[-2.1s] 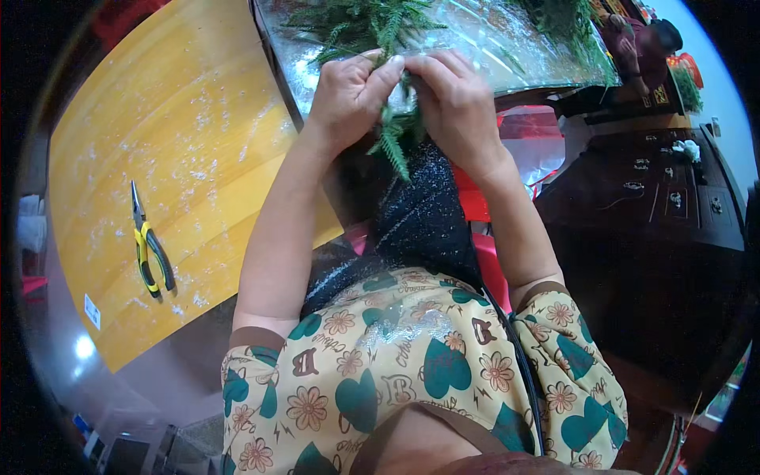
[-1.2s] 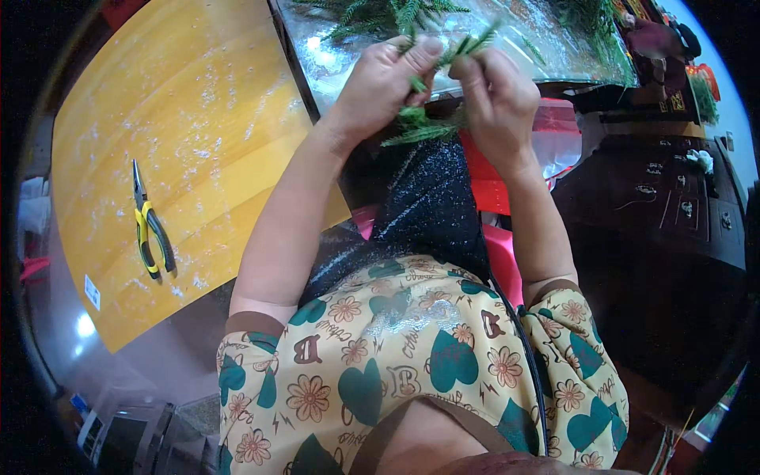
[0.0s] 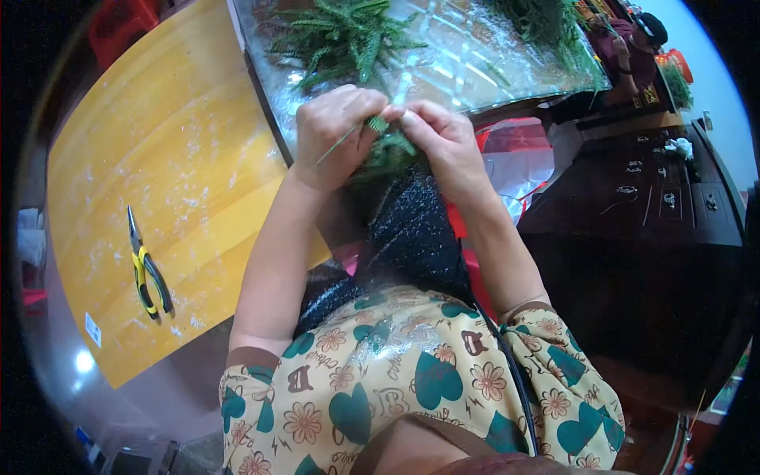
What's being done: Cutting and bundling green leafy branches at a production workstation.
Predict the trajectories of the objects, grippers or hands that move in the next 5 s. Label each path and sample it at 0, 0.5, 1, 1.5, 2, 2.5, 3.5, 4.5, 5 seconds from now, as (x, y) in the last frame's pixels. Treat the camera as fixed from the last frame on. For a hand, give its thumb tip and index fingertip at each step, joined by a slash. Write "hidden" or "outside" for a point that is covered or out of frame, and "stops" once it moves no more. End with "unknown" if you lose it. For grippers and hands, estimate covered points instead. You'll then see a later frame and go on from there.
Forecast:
small green sprig wreath: (387, 142) (396, 144) (469, 93) (408, 91) (416, 102) (413, 90) (422, 93) (405, 92) (405, 88)
left hand: (392, 104)/(381, 109) (400, 106)/(399, 110) (349, 63)/(363, 59) (409, 104)/(419, 102) (420, 112)/(418, 121) (410, 98)/(410, 112) (410, 98)/(421, 120) (385, 86)/(403, 112) (381, 80)/(394, 117)
right hand: (398, 123)/(389, 121) (433, 109)/(420, 143) (482, 112)/(481, 111) (408, 128)/(412, 118) (429, 108)/(427, 85) (429, 114)/(433, 108) (422, 100)/(424, 91) (414, 107)/(402, 75) (407, 98)/(398, 68)

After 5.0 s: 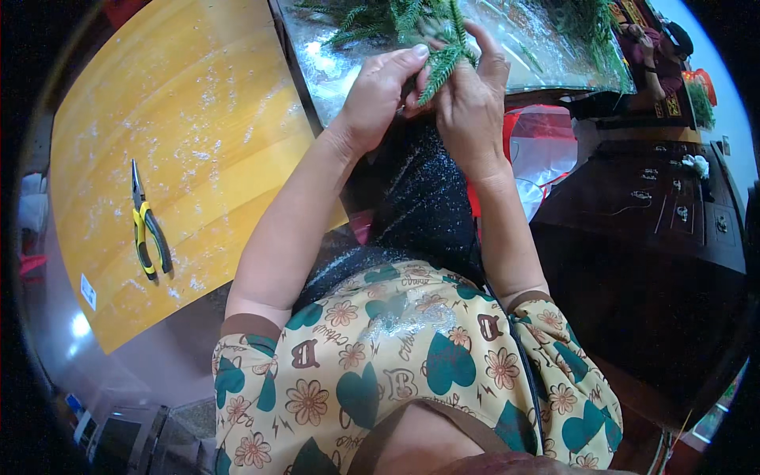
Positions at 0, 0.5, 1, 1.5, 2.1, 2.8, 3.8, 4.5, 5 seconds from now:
yellow and black needle-nose pliers: (144, 217) (144, 217) (144, 217) (144, 217) (161, 197) (164, 201) (496, 112) (490, 105) (482, 106)
small green sprig wreath: (442, 57) (445, 82) (463, 78) (452, 38) (465, 42) (450, 59) (450, 64) (450, 76) (452, 83)
left hand: (418, 45)/(428, 84) (434, 57)/(423, 83) (450, 83)/(446, 110) (466, 60)/(474, 70) (477, 65)/(484, 80) (442, 60)/(456, 76) (439, 83)/(450, 87) (439, 84)/(448, 94) (442, 95)/(449, 108)
right hand: (443, 68)/(436, 36) (472, 100)/(470, 106) (498, 75)/(501, 71) (173, 194)/(152, 192) (193, 218)/(188, 200) (180, 201)/(182, 192) (492, 142)/(497, 118) (491, 131)/(499, 107) (483, 130)/(495, 109)

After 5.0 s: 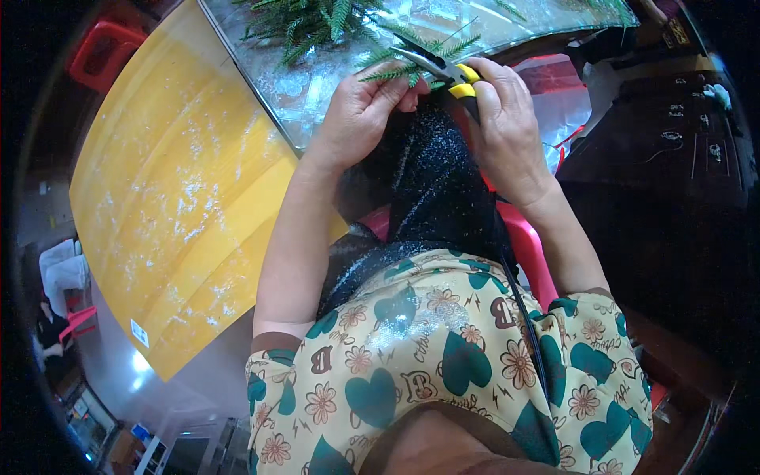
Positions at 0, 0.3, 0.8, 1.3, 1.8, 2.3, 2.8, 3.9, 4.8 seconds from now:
yellow and black needle-nose pliers: (455, 78) (446, 78) (446, 70) (445, 80) (434, 70) (420, 59) (421, 62) outside outside
small green sprig wreath: (416, 63) (409, 60) (401, 60) (404, 62) (398, 56) (389, 48) (394, 48) (386, 49) (178, 154)
left hand: (409, 79)/(422, 90) (412, 78)/(426, 89) (417, 80)/(425, 100) (417, 88)/(422, 104) (406, 75)/(419, 93) (392, 63)/(409, 79) (402, 71)/(413, 80) (371, 49)/(397, 66) (186, 200)/(175, 184)
right hand: (469, 102)/(472, 76) (464, 105)/(464, 76) (464, 103)/(459, 68) (462, 106)/(463, 75) (440, 99)/(454, 71) (421, 87)/(433, 66) (426, 89)/(439, 64) (412, 31)/(398, 22) outside

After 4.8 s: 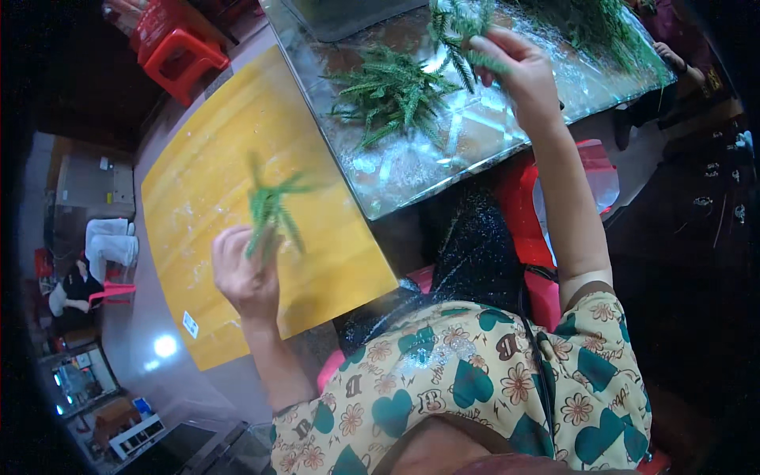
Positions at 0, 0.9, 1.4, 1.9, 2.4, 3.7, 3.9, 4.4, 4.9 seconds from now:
yellow and black needle-nose pliers: (500, 95) (500, 95) (500, 95) (500, 95) (500, 95) (500, 95) (515, 90) (534, 73) (417, 209)
small green sprig wreath: (271, 204) (269, 242) stops
small green sprig wreath: (461, 36) (376, 186) (386, 207) (381, 202) (378, 186) (336, 202) (337, 201) (353, 204) (352, 202)
left hand: (273, 240)/(267, 228) (363, 174)/(381, 178) (364, 190)/(382, 206) (350, 183)/(367, 189) (368, 207)/(366, 201) (320, 221)/(346, 218) (332, 225)/(348, 225) (351, 223)/(363, 222) (359, 220)/(364, 214)
right hand: (473, 47)/(468, 42) (409, 225)/(396, 209) (402, 192)/(393, 185) (401, 202)/(396, 187) (396, 211)/(388, 202) (497, 108)/(502, 91) (529, 101)/(536, 90) (544, 87)/(531, 78) (452, 233)/(451, 222)

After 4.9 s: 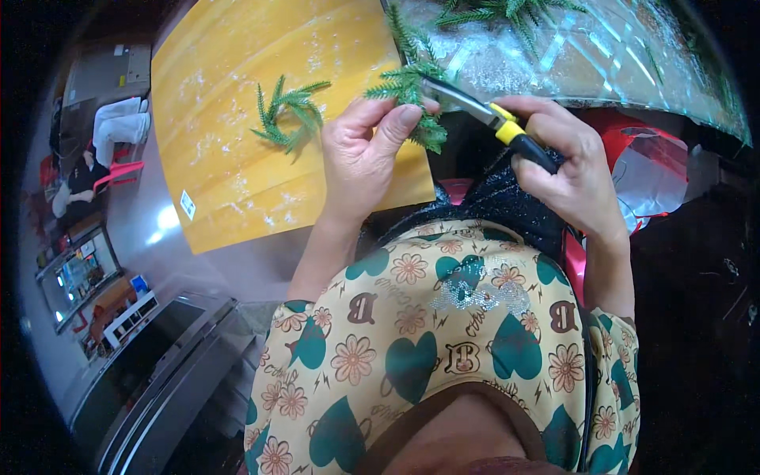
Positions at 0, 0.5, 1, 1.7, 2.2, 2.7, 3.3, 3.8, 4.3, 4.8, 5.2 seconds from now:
yellow and black needle-nose pliers: (499, 121) (460, 116) (457, 118) (654, 102) (604, 99) (611, 119) (625, 99) (544, 98) (523, 127) (515, 102) (524, 108)
small green sprig wreath: (413, 85) (427, 86) (424, 85) (244, 92) (279, 111) stops
small green sprig wreath: hidden hidden hidden hidden hidden hidden (509, 56) (493, 114) (411, 87) (452, 116) (460, 130)
left hand: (417, 111)/(423, 105) (431, 128)/(436, 117) (434, 131)/(437, 116) (251, 108)/(275, 100) (283, 128)/(278, 128) outside (479, 86)/(489, 82) (483, 133)/(482, 119) (402, 104)/(416, 94) (427, 132)/(447, 126) (447, 137)/(469, 156)
right hand: (528, 167)/(528, 152) (494, 148)/(500, 130) (473, 146)/(486, 130) (639, 107)/(634, 92) (589, 117)/(583, 98) (587, 136)/(583, 119) (595, 115)/(585, 92) (497, 136)/(503, 104) (510, 147)/(512, 117) (496, 119)/(512, 86) unknown

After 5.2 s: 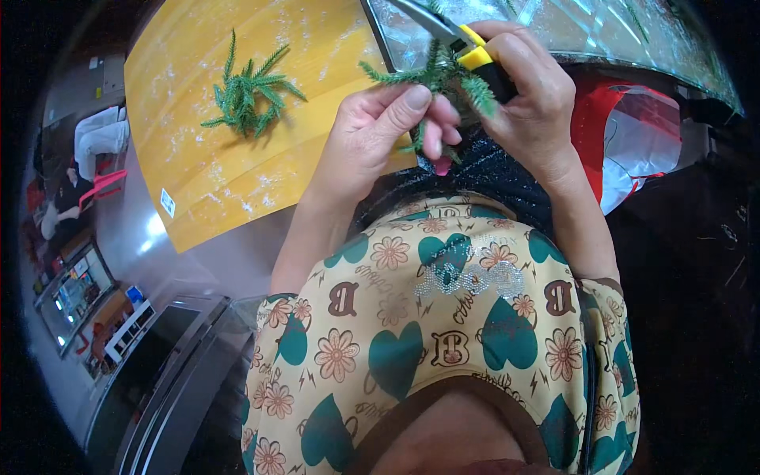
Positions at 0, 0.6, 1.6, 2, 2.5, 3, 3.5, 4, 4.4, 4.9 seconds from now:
yellow and black needle-nose pliers: (506, 53) (520, 64) (485, 77) (447, 71) (437, 79) (425, 86) (479, 78) (634, 62) (589, 61) (588, 62)
small green sprig wreath: (437, 81) (378, 57) (366, 52) (372, 55) (375, 63) (394, 65) (444, 53) (144, 113) (252, 86) (243, 80)
left hand: (423, 88)/(450, 110) (382, 85)/(411, 84) (383, 91)/(371, 96) (389, 90)/(386, 88) (394, 97)/(390, 80) (394, 99)/(400, 89) (439, 72)/(434, 76) (171, 115)/(167, 123) (259, 102)/(250, 107) (242, 57)/(214, 61)

